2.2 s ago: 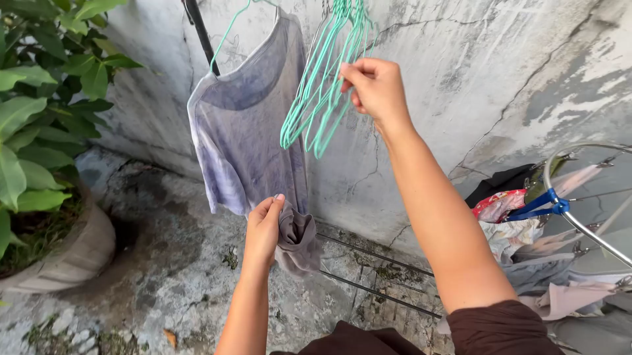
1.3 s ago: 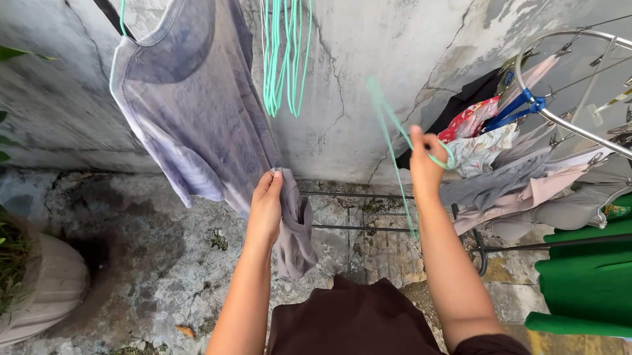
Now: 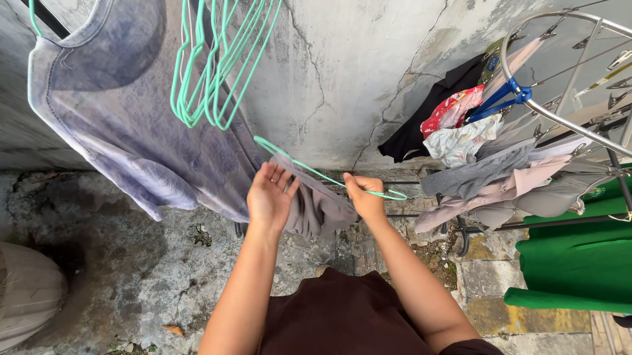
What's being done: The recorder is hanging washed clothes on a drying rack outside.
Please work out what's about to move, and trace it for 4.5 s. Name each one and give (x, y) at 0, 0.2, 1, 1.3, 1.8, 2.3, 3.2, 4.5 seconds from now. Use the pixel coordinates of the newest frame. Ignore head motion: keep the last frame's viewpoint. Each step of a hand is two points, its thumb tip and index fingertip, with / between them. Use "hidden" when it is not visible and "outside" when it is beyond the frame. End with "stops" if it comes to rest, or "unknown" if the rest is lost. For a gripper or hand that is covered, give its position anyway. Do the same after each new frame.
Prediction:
gray-brown T-shirt: (316, 205) (320, 214) (276, 238) (264, 247) (291, 248) (280, 263) (198, 239) (198, 95)
mint green hanger: (331, 180) (327, 184) (276, 215) (251, 228) (269, 209) (218, 196) (130, 185) outside
bunch of mint green hangers: (217, 64) (217, 64) (217, 64) (217, 64) (217, 64) (217, 64) (236, 59) (287, 34)
left hand: (264, 165)/(275, 166) (241, 172)/(267, 174) (217, 201)/(217, 208) (244, 212)/(236, 216) (218, 217)/(216, 211) (265, 223)/(252, 212) (155, 215)/(160, 216) outside/(145, 15)
right hand: (345, 175)/(351, 195) (350, 174)/(361, 191) (318, 199)/(327, 217) (280, 214)/(298, 225) (302, 205)/(313, 213) (240, 185)/(239, 185) (114, 38)/(126, 9) (246, 33)/(263, 29)

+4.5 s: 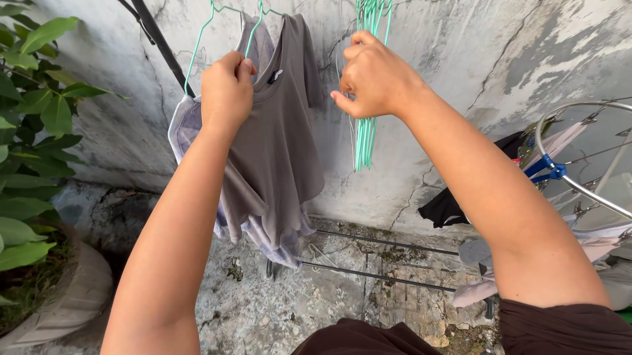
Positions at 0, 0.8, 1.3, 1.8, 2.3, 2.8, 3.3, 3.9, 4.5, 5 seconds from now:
gray-brown T-shirt: (276, 143) (248, 139) (256, 164) (256, 164) hidden hidden hidden hidden hidden hidden
mint green hanger: (254, 39) (213, 63) (213, 63) hidden hidden hidden hidden hidden hidden hidden
bunch of mint green hangers: (367, 99) (329, 115) (329, 115) (329, 115) hidden hidden hidden hidden hidden hidden
left hand: (245, 61)/(249, 73) (231, 170)/(220, 165) (299, 260)/(302, 260) (390, 352)/(389, 345) outside outside outside unknown
right hand: (336, 97)/(351, 94) (332, 142)/(339, 112) (341, 273)/(347, 259) outside outside outside unknown

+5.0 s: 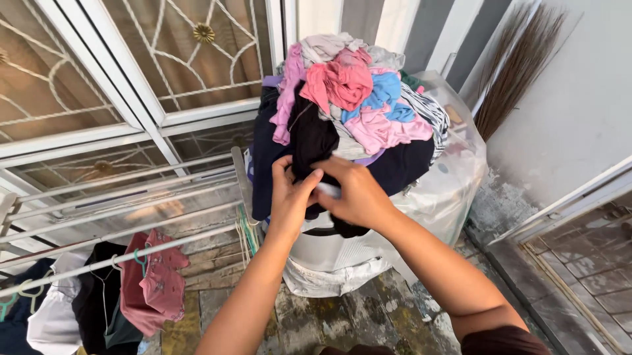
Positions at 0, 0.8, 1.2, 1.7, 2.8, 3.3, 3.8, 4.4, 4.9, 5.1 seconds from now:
black underwear: (316, 148) (194, 317) (145, 346) outside (189, 330) outside (204, 319) outside (199, 331) (200, 323)
left hand: (316, 173)/(299, 158) (213, 310)/(168, 287) (149, 346)/(149, 337) (137, 351)/(153, 330) (126, 353)/(169, 323) outside outside/(217, 337) (219, 332)/(209, 318) outside outside/(159, 354)
right hand: (316, 196)/(314, 170) (190, 272)/(175, 261) (180, 319)/(158, 293) (210, 321)/(204, 324) (227, 229)/(215, 238) (240, 290)/(244, 282) (214, 275)/(217, 274) (222, 305)/(231, 299) (244, 297)/(260, 290) (254, 280)/(255, 270)

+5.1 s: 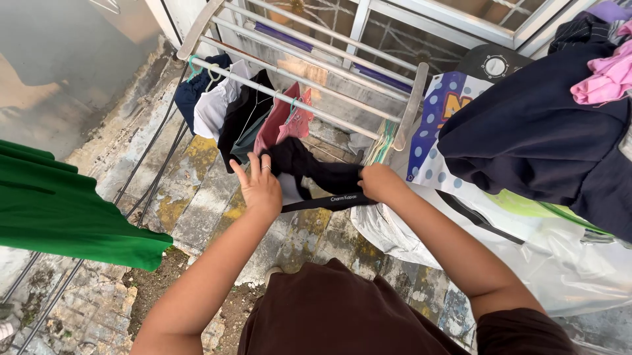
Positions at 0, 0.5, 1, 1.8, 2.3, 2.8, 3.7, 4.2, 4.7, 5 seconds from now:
black underwear: (316, 179) (325, 187) (329, 205) (324, 199) (334, 187) (317, 216) (281, 201) (279, 186) (180, 140) (146, 146)
left hand: (269, 183)/(264, 174) (277, 210)/(280, 196) (278, 213)/(290, 212) (271, 216)/(265, 207) (277, 197)/(281, 186) (267, 202)/(272, 195) (240, 176)/(240, 173) (238, 162)/(237, 165) (115, 156)/(104, 149) (63, 180)/(65, 171)
right hand: (360, 184)/(366, 178) (367, 195)/(368, 171) (362, 201)/(366, 179) (363, 211)/(353, 190) (370, 201)/(369, 188) (354, 210)/(363, 210) (341, 211)/(341, 210) (349, 196)/(346, 187) (263, 102)/(256, 98) (212, 107)/(207, 108)

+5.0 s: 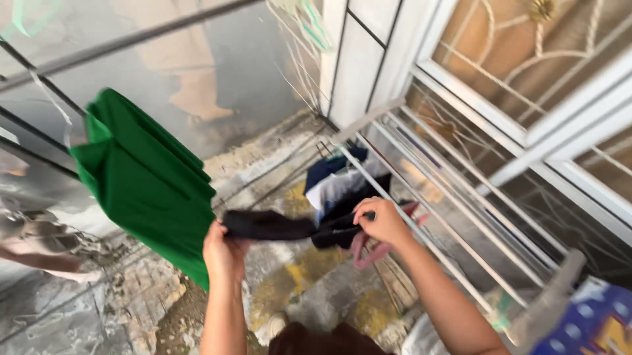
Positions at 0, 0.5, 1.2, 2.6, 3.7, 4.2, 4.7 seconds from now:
black underwear: (291, 228) (176, 200) (149, 159) (450, 210) outside outside outside
thin white wire hanger: (296, 64) (296, 64) (236, 77) (441, 270) (459, 263) (465, 282) (467, 318)
left hand: (219, 226)/(225, 219) (204, 191)/(205, 195) (191, 164)/(193, 170) (402, 164)/(402, 173) (422, 198)/(416, 204) (436, 238)/(432, 231) (451, 249)/(458, 243)
right hand: (360, 218)/(356, 218) (280, 90)/(278, 69) (255, 63)/(273, 65) (485, 256)/(461, 277) (507, 290)/(507, 322) (507, 289)/(507, 321) (495, 322)/(490, 345)

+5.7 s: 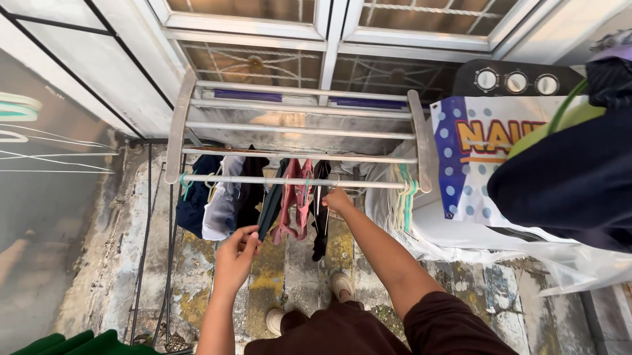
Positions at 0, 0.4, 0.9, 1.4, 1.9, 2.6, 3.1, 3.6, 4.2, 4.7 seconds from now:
black underwear: (320, 209) (343, 203) stops
coral pink garment: outside outside outside outside outside outside (461, 204) (335, 196) (279, 217) (240, 243)
left hand: (256, 234)/(258, 227) (271, 228)/(273, 219) (391, 201)/(394, 191) outside outside outside (475, 210)/(459, 180) (265, 177)/(271, 171) (271, 230)/(256, 202) (203, 239)/(172, 229)
right hand: (325, 197)/(323, 199) (330, 194)/(329, 191) (428, 217)/(425, 202) outside outside outside (495, 168)/(473, 180) (431, 168)/(406, 171) (289, 224)/(314, 188) (292, 237)/(290, 220)

